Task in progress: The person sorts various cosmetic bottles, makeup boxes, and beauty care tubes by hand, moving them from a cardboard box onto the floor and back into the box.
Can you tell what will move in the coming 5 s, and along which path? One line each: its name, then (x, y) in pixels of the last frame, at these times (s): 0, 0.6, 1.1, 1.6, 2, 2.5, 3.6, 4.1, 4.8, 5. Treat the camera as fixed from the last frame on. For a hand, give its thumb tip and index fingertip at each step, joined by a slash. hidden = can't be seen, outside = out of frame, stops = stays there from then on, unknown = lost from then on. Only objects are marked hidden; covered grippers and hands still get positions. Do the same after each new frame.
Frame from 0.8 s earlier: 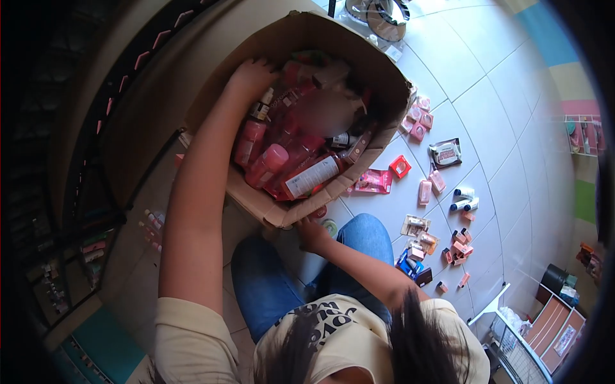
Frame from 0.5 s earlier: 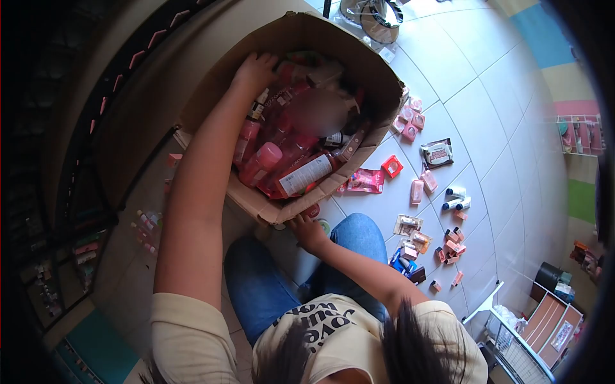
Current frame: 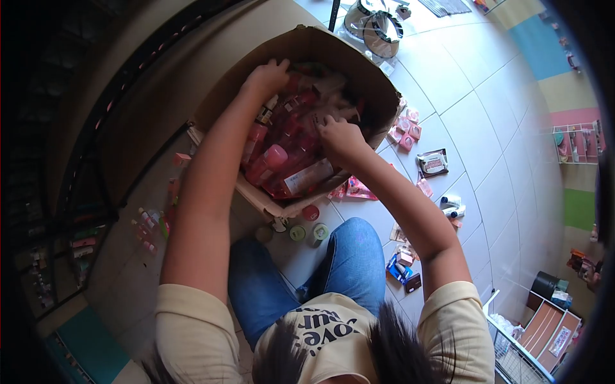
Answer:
small green-lidded jar: hidden (215, 234) (257, 219) stops
dark dropper bottle with white cap: hidden hidden (306, 259) (299, 246) (303, 253) stops
dropper bottle with cream cap: (267, 109) (267, 109) (267, 109) (267, 109) (254, 116) (225, 133) (241, 224) stops
orange bottle with white label: (307, 178) (307, 178) (307, 178) (307, 178) (307, 178) (304, 180) (352, 214) stops
left hand: (274, 83)/(280, 74) (220, 232)/(210, 221) (261, 221)/(253, 207) (188, 179)/(181, 170) (280, 109)/(280, 93) (238, 138)/(229, 111) (246, 224)/(242, 216) (237, 230)/(225, 217) (219, 203)/(212, 191) (254, 199)/(232, 168)
right hand: (328, 143)/(323, 133) (329, 147)/(320, 132) (300, 265)/(299, 256) (296, 261)/(295, 249) (330, 152)/(329, 146) (331, 159)/(327, 146) (361, 221)/(364, 210) (340, 180)/(355, 176) (295, 158)/(304, 135) (277, 173)/(280, 134)

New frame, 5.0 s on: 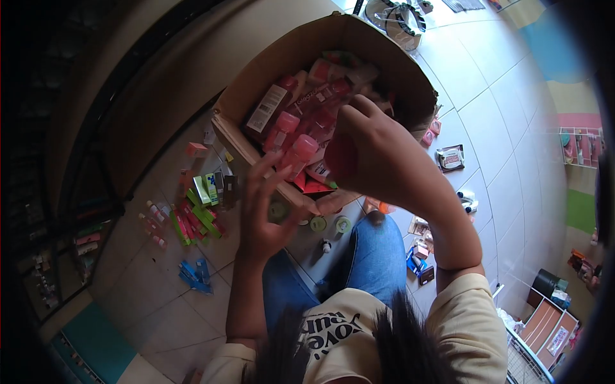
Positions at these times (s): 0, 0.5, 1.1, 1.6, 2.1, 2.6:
clear pink bottle with pink cap: (340, 156) (231, 244) (289, 224) (215, 262) (193, 245) (187, 247)
clear pink bottle with pink cap: (317, 128) (309, 130) (284, 111) (219, 207) (201, 203) (190, 208)
clear pink bottle with printed text: (319, 97) (319, 97) hidden hidden (293, 97) (301, 107)
left hand: (303, 199)/(281, 165) (245, 266)/(232, 206) (305, 256)/(288, 185) (201, 284)/(211, 208) (174, 269)/(184, 192) (163, 272)/(175, 199)
right hand: (334, 173)/(341, 130) (330, 128)/(311, 107) (292, 122)/(294, 83) (300, 94)/(296, 82) (295, 104)/(298, 83) (298, 74)/(292, 81)

